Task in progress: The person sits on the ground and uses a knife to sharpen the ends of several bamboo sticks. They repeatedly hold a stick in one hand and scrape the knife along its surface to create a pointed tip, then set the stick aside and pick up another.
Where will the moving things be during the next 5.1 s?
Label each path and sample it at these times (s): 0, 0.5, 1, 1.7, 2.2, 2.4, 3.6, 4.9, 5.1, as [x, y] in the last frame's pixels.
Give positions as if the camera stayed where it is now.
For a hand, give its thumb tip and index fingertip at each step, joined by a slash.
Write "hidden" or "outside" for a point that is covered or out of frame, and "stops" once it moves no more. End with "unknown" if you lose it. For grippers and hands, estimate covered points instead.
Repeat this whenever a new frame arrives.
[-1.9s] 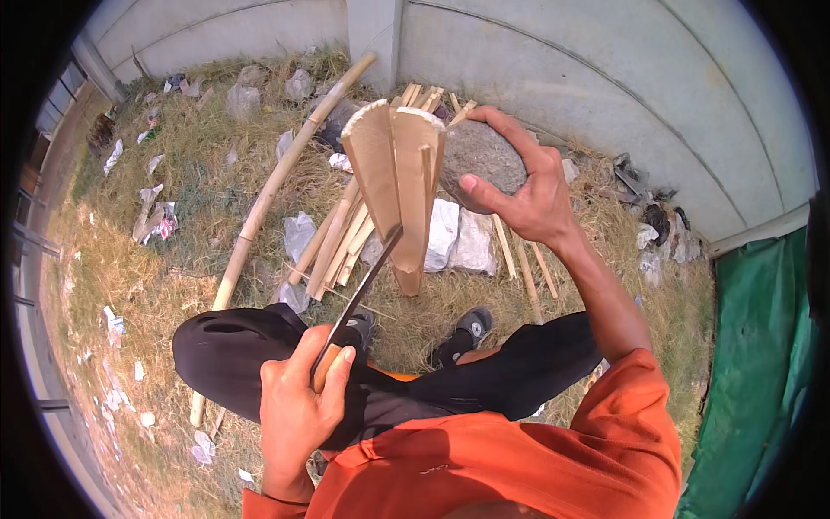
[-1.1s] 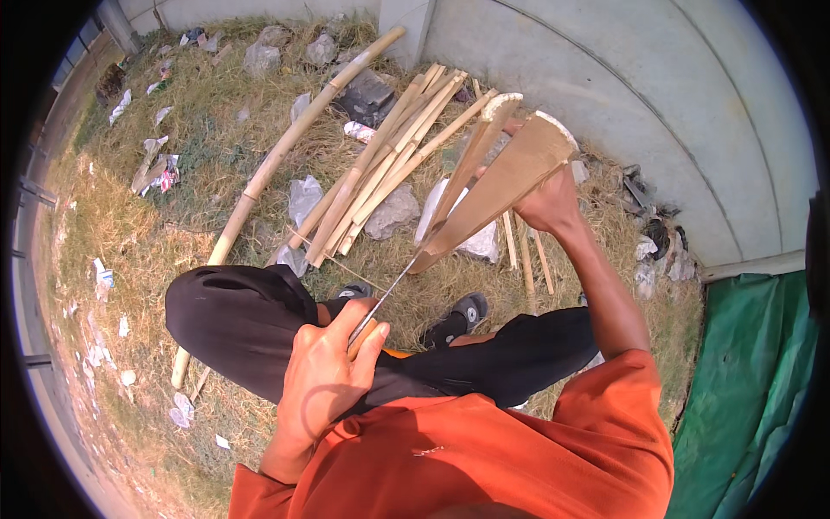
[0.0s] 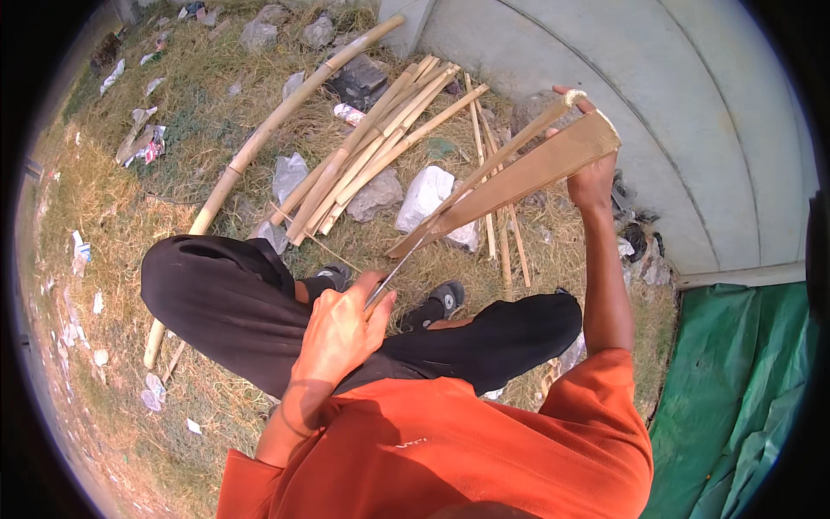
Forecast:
round grey stone: [537, 119] [592, 134] [605, 100] [440, 207] [623, 129] [534, 150] [427, 202] [440, 172] [444, 196]
wooden-handled knife: [393, 272] [386, 272] [390, 277] [432, 291] [405, 273] [399, 277] [389, 280] [386, 270] [382, 261]
split bamboo slat: [499, 158] [475, 146] [487, 154] [550, 245] [524, 164] [506, 161] [517, 182] [485, 110] [405, 134]
split bamboo slat: [525, 178] [507, 160] [516, 176] [566, 267] [546, 194] [536, 194] [533, 208] [504, 137] [436, 132]
left hand: [392, 298]/[384, 284] [382, 297]/[374, 288] [386, 303]/[378, 294] [416, 325]/[405, 314] [400, 300]/[388, 300] [396, 301]/[383, 300] [389, 291]/[372, 302] [394, 278]/[379, 290] [383, 275]/[368, 291]
right hand: [552, 132]/[559, 95] [578, 136]/[597, 88] [585, 121]/[588, 80] [450, 225]/[445, 195] [641, 150]/[616, 124] [576, 152]/[565, 127] [428, 203]/[431, 173] [439, 191]/[445, 165] [429, 191]/[438, 171]

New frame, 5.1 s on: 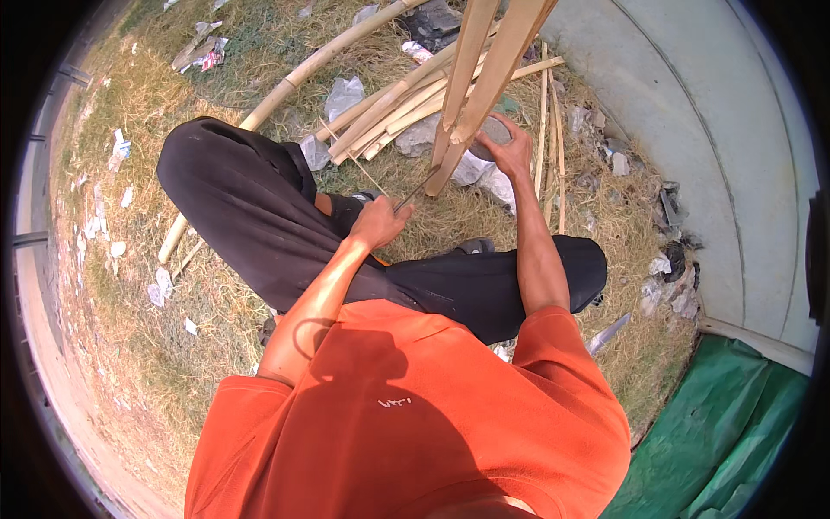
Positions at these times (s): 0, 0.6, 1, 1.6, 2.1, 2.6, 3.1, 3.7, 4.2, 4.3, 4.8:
round grey stone: [490, 136] [506, 116] [474, 130] [481, 115] [456, 129] [484, 139] [454, 154] [445, 231] stops
wooden-handled knife: [414, 192] [420, 195] [412, 192] [419, 195] [419, 196] [419, 204] [410, 199] [416, 200] [438, 239] stops
split bamboo slat: [462, 71] [445, 77] [377, 36] [410, 51] [375, 41] [394, 52] [278, 104] [376, 48] [443, 62] [445, 67] outside
split bamboo slat: [494, 75] [478, 90] [410, 36] [439, 57] [407, 36] [427, 48] [298, 96] [405, 39] [512, 87] [540, 115] [607, 238]
left hand: [411, 206]/[392, 220] [410, 211]/[392, 221] [401, 210]/[386, 226] [407, 207]/[392, 223] [403, 220]/[388, 230] [406, 216]/[394, 222] [386, 224]/[377, 230] [411, 217]/[395, 227] [463, 97]/[457, 113] [462, 88]/[457, 108] outside
right hand: [477, 133]/[490, 115] [481, 111]/[499, 94] [461, 132]/[475, 116] [463, 115]/[482, 96] [442, 136]/[456, 116] [465, 137]/[480, 123] [439, 161]/[452, 139] [475, 122]/[463, 94] [475, 131]/[477, 130] [485, 148]/[482, 149] [686, 306]/[670, 285]

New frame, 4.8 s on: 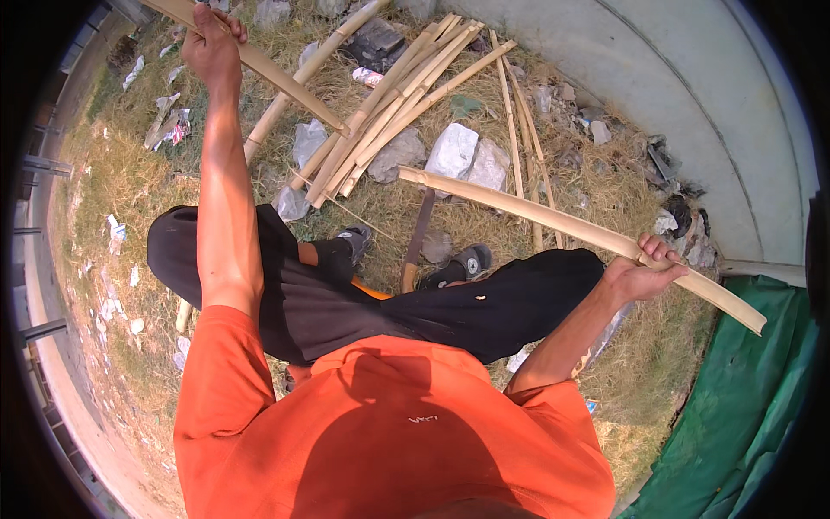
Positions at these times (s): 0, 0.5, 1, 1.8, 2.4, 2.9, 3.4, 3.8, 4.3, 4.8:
wooden-handled knife: [418, 237] [418, 237] [422, 221] [437, 193] [498, 155] [524, 156] [523, 178] [500, 153] [527, 155] [566, 85]
split bamboo slat: [253, 58] [287, 0] [398, 101] [398, 101] [416, 103] [445, 56] [547, 107] [514, 70] [475, 72] [552, 92]
split bamboo slat: [584, 230] [414, 78] hidden hidden hidden hidden hidden hidden hidden hidden
left hand: [199, 9]/[222, 19] outside [407, 47]/[385, 26] [442, 154]/[433, 158] [373, 167]/[362, 151] [445, 100]/[449, 108] [479, 136]/[466, 141] [463, 124]/[459, 130] [432, 95]/[444, 110] [475, 154]/[486, 161]
right hand: [691, 276]/[669, 257] [464, 99]/[476, 101] [408, 237]/[430, 231] [439, 230]/[447, 222] [496, 200]/[476, 194] [478, 231]/[475, 205] [511, 224]/[472, 221] [469, 234]/[463, 239] [487, 227]/[471, 227] [497, 110]/[508, 121]

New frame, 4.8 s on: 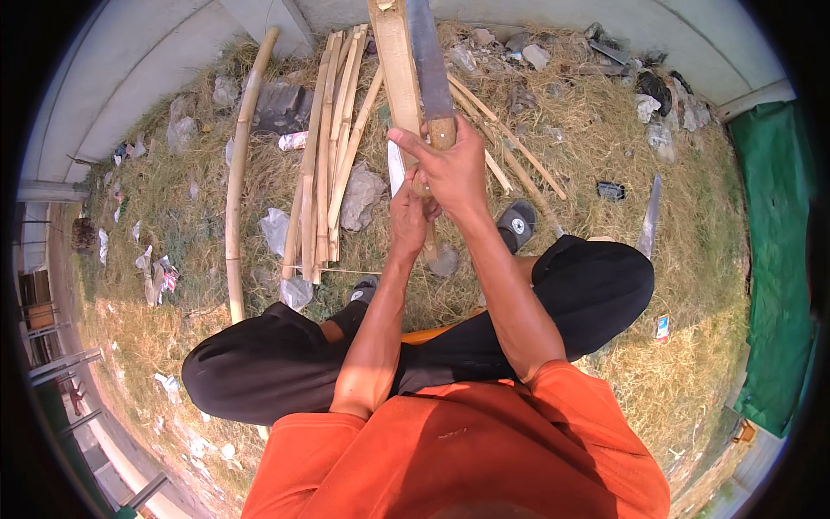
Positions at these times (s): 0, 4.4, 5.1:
wooden-handled knife: [431, 71] [450, 191] [451, 185]
split bamboo slat: [403, 110] [347, 67] [312, 85]
right hand: [395, 132]/[418, 129] [464, 225]/[467, 232] [464, 225]/[467, 234]

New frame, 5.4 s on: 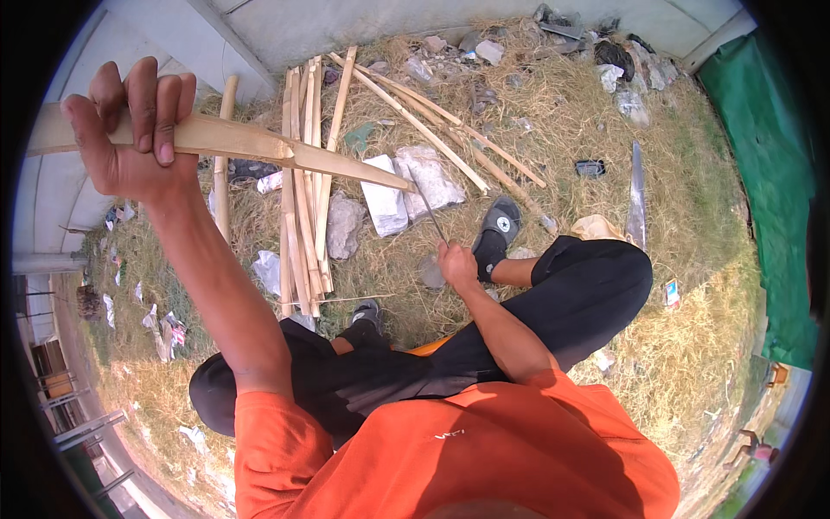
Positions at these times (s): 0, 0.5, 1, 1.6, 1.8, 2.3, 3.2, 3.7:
wooden-handled knife: [428, 210] [410, 174] [423, 212] [432, 204] [424, 206] [417, 165] [425, 191] [424, 167]
split bamboo slat: [253, 143] [242, 147] [267, 148] [266, 136] [232, 103] [197, 125] [271, 161] [267, 169]
left hand: [69, 103]/[118, 132] [79, 85]/[121, 117] [77, 93]/[124, 122] [80, 102]/[132, 114] [91, 53]/[156, 32] [83, 99]/[138, 88] [101, 128]/[111, 144] [95, 145]/[109, 130]
right hand: [440, 242]/[449, 246] [431, 225]/[433, 227] [439, 230]/[442, 236] [445, 236]/[451, 245] [435, 233]/[447, 239] [438, 208]/[436, 217] [439, 229]/[438, 245] [436, 214]/[432, 233]

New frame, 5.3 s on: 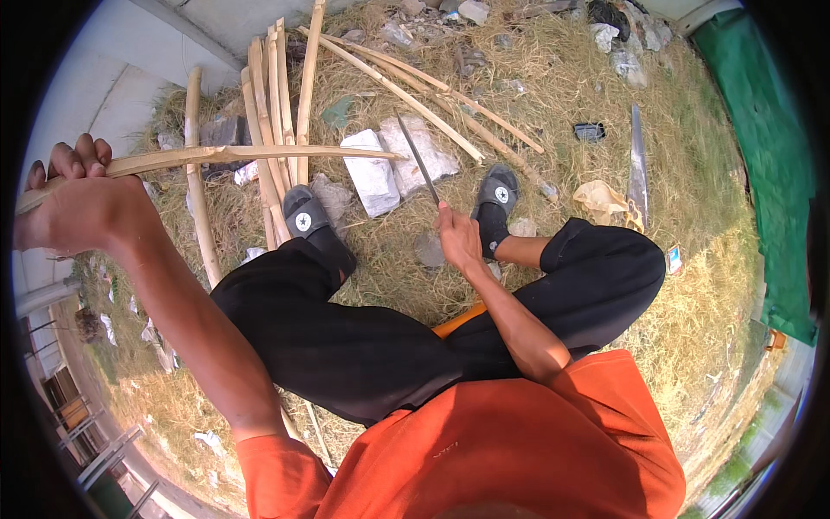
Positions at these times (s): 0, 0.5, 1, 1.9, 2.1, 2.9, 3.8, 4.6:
wooden-handled knife: [421, 166] [411, 145] [414, 172] [404, 153] [416, 146] [437, 154] [422, 168] [414, 145]
split bamboo slat: [214, 154] [226, 141] [237, 128] [219, 148] [221, 145] [141, 167] [89, 181] [68, 273]
right hand: [442, 206]/[441, 227] [435, 200]/[431, 215] [444, 204]/[446, 218] [437, 193]/[438, 214] [442, 194]/[439, 212] [453, 198]/[445, 216] [440, 203]/[437, 227] [425, 188]/[406, 210]

